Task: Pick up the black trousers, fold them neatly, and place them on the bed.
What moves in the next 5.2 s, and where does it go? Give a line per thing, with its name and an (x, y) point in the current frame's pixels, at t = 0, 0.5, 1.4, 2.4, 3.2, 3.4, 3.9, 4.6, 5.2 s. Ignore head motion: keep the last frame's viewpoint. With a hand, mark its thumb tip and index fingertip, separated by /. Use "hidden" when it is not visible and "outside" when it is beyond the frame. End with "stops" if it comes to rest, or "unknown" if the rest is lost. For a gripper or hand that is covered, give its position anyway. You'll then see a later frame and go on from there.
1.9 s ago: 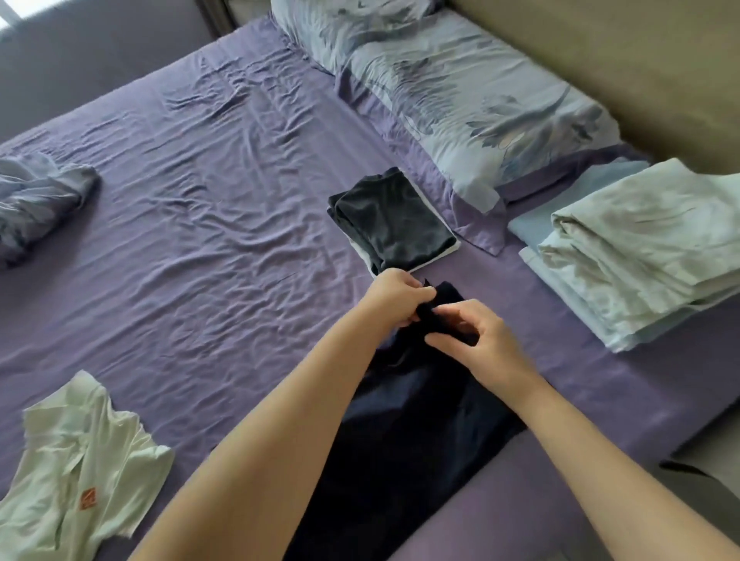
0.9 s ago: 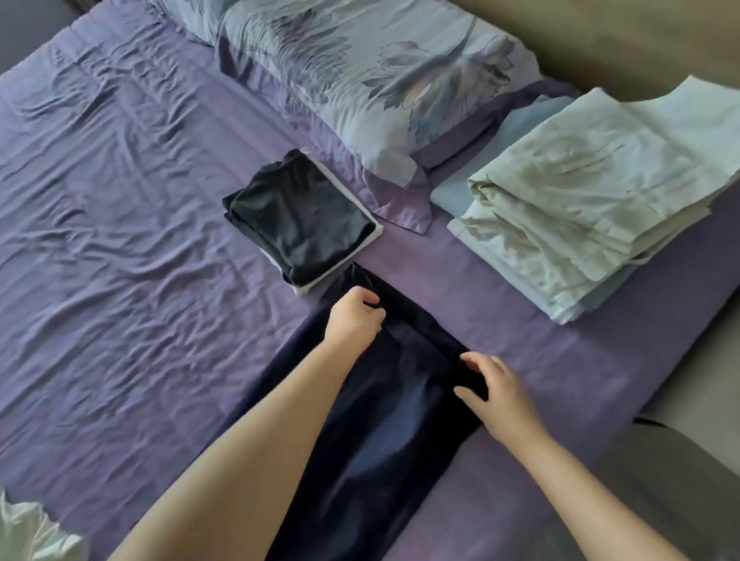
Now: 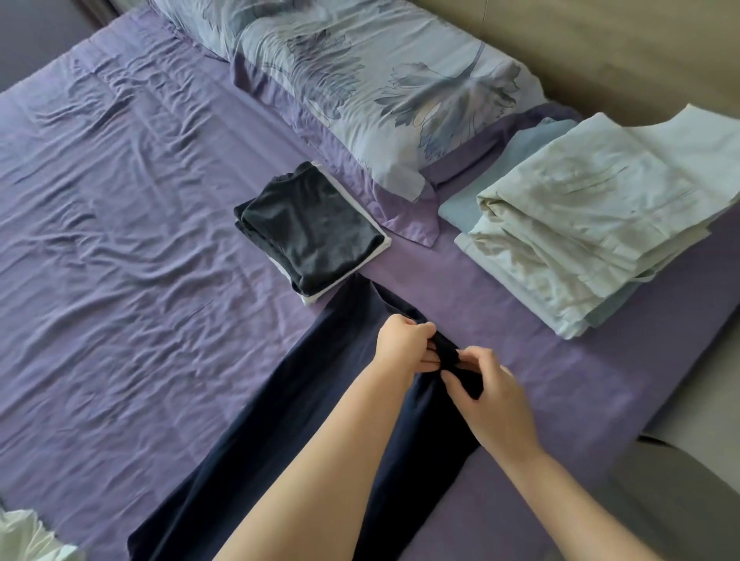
black trousers: (254, 480) (255, 482) (271, 518) (321, 499) (256, 532) (267, 546) (260, 555) outside outside
left hand: (429, 330)/(428, 331) (438, 340)/(449, 342) (431, 415)/(427, 402) (326, 325)/(321, 321) (319, 553)/(311, 554) outside outside outside outside
right hand: (445, 374)/(455, 354) (458, 363)/(461, 356) (478, 340)/(470, 342) (488, 381)/(502, 350) (440, 453)/(494, 409) (446, 480)/(490, 438) outside outside (123, 532)/(118, 529)

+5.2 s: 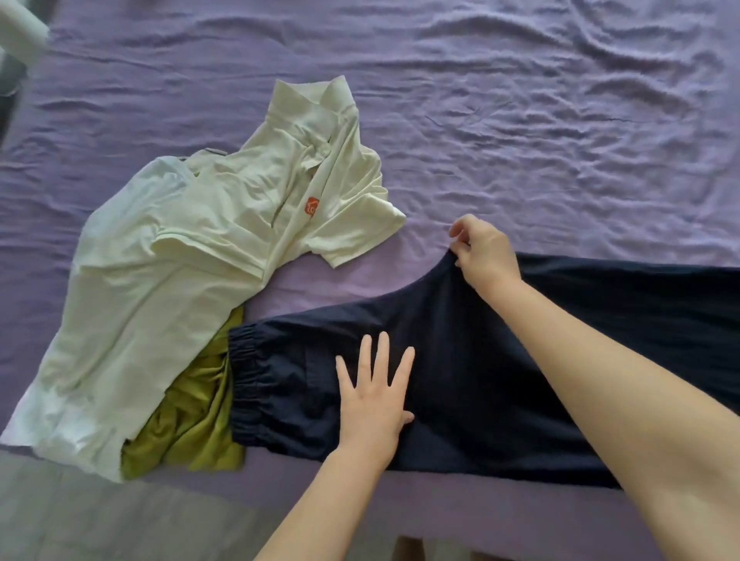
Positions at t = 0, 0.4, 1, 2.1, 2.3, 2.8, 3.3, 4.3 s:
black trousers: (509, 370) (556, 359) (549, 367) (491, 376) (490, 383) (654, 403) (684, 384) outside
left hand: (410, 404)/(406, 340) (397, 416)/(386, 340) (428, 429)/(440, 381) (265, 382)/(246, 377) (279, 394)/(271, 370) (462, 404)/(467, 367) (491, 417)/(452, 365) (557, 324)/(589, 334)
right hand: (457, 242)/(451, 236) (466, 343)/(471, 311) (549, 464)/(554, 465) (355, 437)/(360, 387) (345, 408)/(359, 364) (503, 402)/(520, 385) (635, 407)/(659, 368) (681, 386)/(624, 366)

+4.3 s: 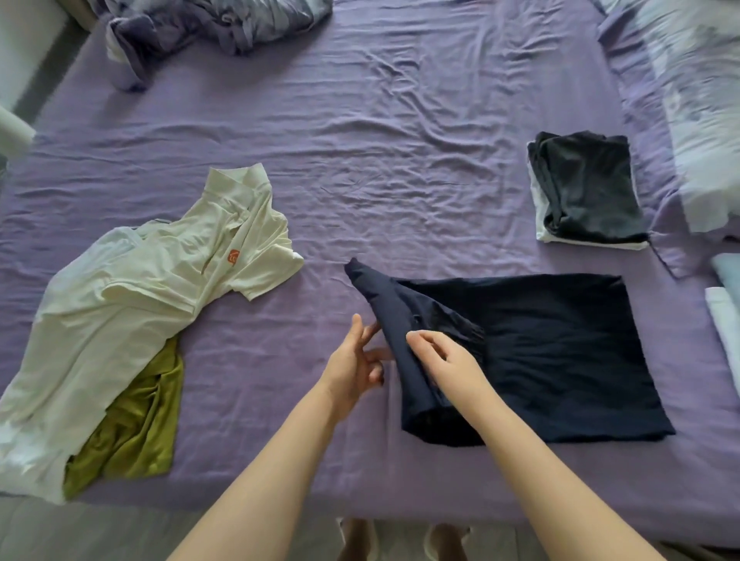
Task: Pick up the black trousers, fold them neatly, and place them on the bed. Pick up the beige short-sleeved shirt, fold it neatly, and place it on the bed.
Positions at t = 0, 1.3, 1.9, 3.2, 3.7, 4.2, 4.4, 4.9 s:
black trousers: (515, 359) (549, 358) (636, 299) outside outside outside stops
left hand: (363, 313)/(396, 321) (516, 355)/(485, 353) (550, 278)/(555, 261) outside outside outside outside (580, 456)/(540, 449)
right hand: (406, 334)/(403, 335) (620, 348)/(649, 340) outside outside outside outside outside (619, 425)/(598, 407)

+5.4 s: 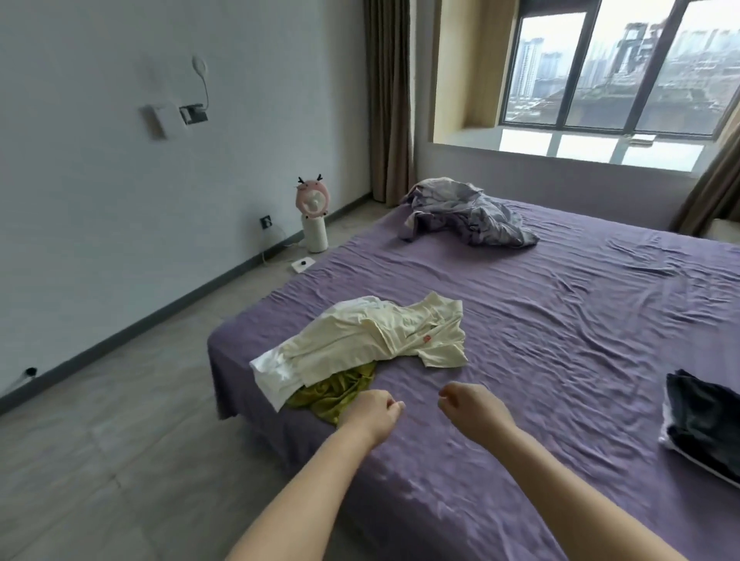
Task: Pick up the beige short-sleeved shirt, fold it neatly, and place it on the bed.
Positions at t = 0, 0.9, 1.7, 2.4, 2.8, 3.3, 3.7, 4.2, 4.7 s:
beige short-sleeved polo shirt: (370, 338) (370, 338) (405, 370) (404, 340) (420, 300) (450, 263) (455, 290) (492, 340) (491, 426)
left hand: (401, 399)/(391, 412) (366, 319)/(363, 328) (403, 306)/(405, 307) (405, 269)/(401, 271) (405, 207)/(396, 214) (412, 155)/(410, 161) (423, 161)/(411, 174) (468, 171)/(468, 181) (480, 312)/(478, 319)
right hand: (441, 394)/(441, 398) (406, 325)/(410, 330) (433, 317)/(442, 315) (462, 284)/(457, 285) (485, 234)/(486, 236) (531, 170)/(528, 182) (545, 207)/(548, 201) (608, 217)/(624, 229) (582, 353)/(595, 366)

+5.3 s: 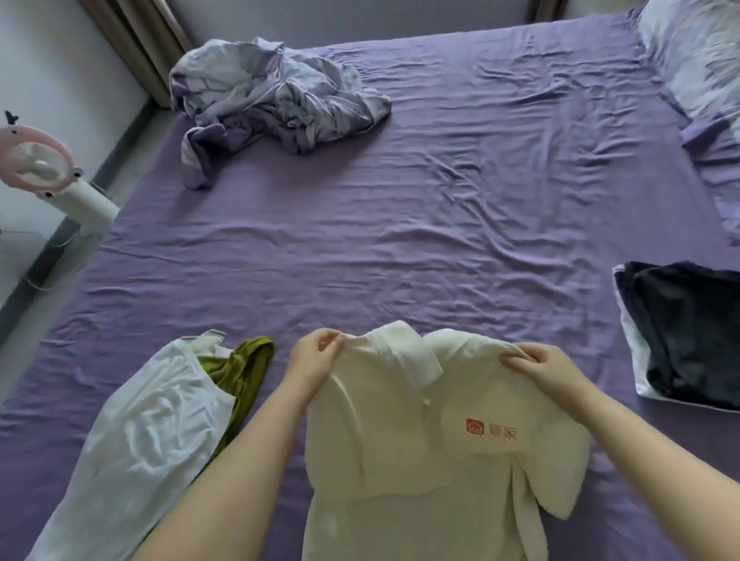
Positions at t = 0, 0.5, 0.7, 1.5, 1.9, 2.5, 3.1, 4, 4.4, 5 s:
beige short-sleeved polo shirt: (428, 486) (422, 395) (423, 388) (423, 376) (420, 372) (411, 374) (419, 388) (424, 382) stops
left hand: (341, 339)/(343, 340) (361, 296)/(362, 286) (401, 300)/(398, 283) (412, 271)/(396, 280) (395, 285)/(389, 264) (372, 288)/(380, 283) (386, 295)/(389, 282) (433, 297)/(439, 280) (426, 280)/(430, 272) (463, 293)/(455, 266)
right hand: (501, 358)/(491, 355) (495, 311)/(492, 302) (463, 301)/(460, 286) (446, 282)/(450, 278) (425, 283)/(426, 258) (394, 263)/(393, 269) (453, 290)/(454, 277) (466, 294)/(460, 286) (476, 291)/(470, 285) (497, 334)/(508, 323)

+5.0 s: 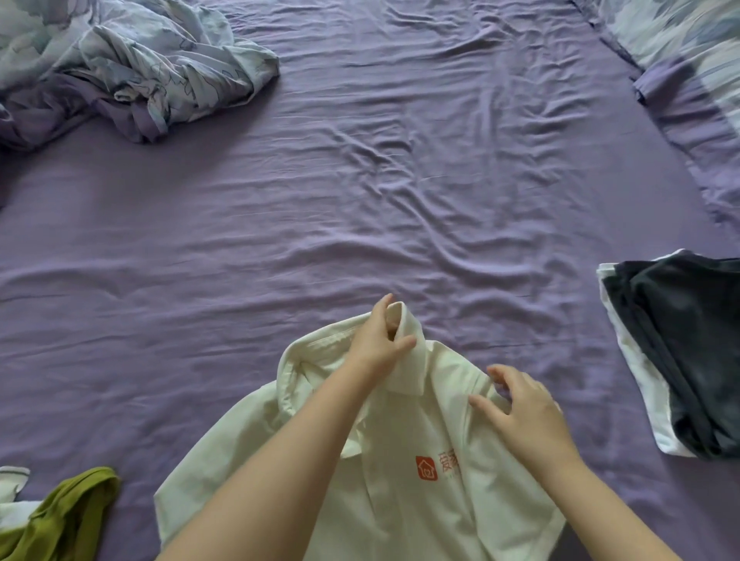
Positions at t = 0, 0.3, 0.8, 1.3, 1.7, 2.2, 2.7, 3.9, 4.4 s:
beige short-sleeved polo shirt: (376, 509) (396, 520) (434, 531) outside (389, 549) outside outside outside outside
left hand: (412, 337)/(395, 293) (412, 329)/(417, 281) (504, 389)/(523, 357) (391, 499)/(413, 468) (224, 442)/(211, 405) (212, 461)/(208, 451) (138, 501)/(109, 500) outside outside
right hand: (470, 397)/(482, 373) (530, 415)/(544, 423) (592, 409)/(590, 363) (446, 422)/(437, 405) (242, 410)/(239, 390) (247, 390)/(252, 393) (243, 427)/(244, 419) outside outside

